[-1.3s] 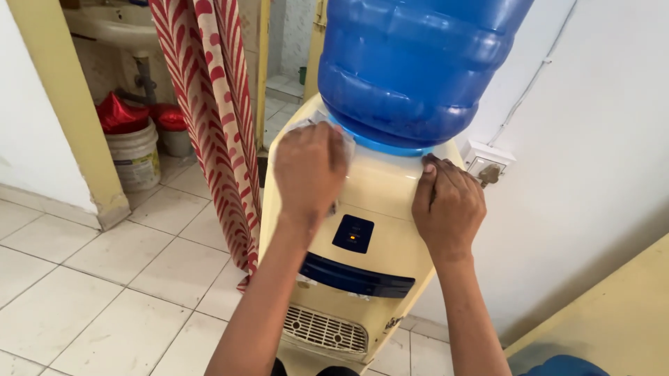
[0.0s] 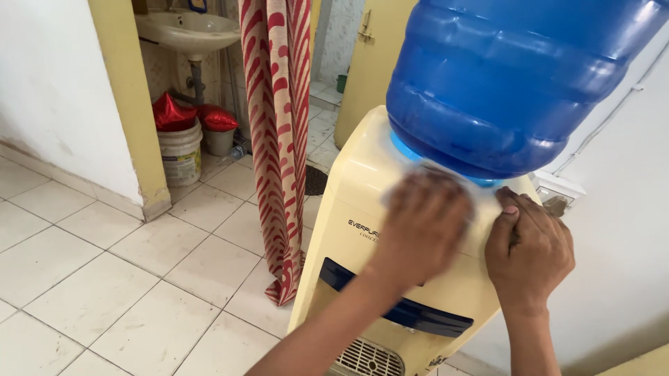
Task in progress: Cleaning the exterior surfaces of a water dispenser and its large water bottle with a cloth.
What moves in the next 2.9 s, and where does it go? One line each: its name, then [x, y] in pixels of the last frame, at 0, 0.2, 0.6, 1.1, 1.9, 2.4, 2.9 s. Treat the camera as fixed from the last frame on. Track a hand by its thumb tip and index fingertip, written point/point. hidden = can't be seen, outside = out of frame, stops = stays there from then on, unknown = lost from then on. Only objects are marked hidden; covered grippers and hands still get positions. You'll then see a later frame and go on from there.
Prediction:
light grey cleaning cloth: [434, 188] [446, 191] [403, 170] [376, 159] [390, 164] [470, 191] [390, 166]
left hand: [463, 222]/[462, 194] [471, 222]/[473, 204] [431, 188]/[425, 170] [393, 154]/[392, 147] [408, 175]/[398, 162] [489, 228]/[497, 194] [410, 178]/[405, 161]

